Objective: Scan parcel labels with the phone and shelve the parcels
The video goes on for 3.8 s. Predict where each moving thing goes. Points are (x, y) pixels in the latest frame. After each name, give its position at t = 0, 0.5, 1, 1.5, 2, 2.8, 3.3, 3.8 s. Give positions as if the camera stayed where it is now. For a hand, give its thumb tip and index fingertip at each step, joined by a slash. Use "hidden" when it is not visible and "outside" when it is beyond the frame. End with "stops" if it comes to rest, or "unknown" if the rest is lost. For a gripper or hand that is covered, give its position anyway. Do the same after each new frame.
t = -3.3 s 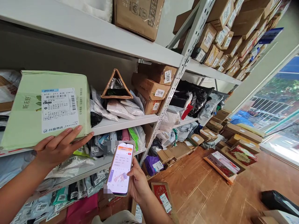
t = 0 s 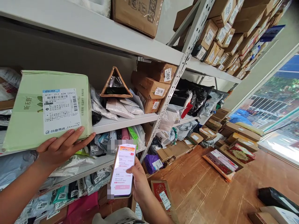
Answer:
right hand: (127, 171)/(126, 158) (127, 168)/(126, 157) (124, 176)/(125, 158) (124, 178)/(124, 159) (125, 171)/(125, 159) (122, 174)/(122, 159) (122, 179)/(122, 160) (124, 173)/(123, 160)

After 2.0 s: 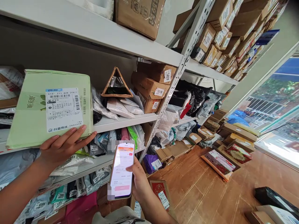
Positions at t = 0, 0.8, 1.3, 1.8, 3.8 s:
smartphone: (122, 170) (121, 171) (121, 172) (121, 172) (115, 182)
right hand: (126, 169)/(125, 157) (123, 172)/(123, 158) (123, 177)/(123, 158) (124, 170)/(124, 158) (128, 159)/(116, 164)

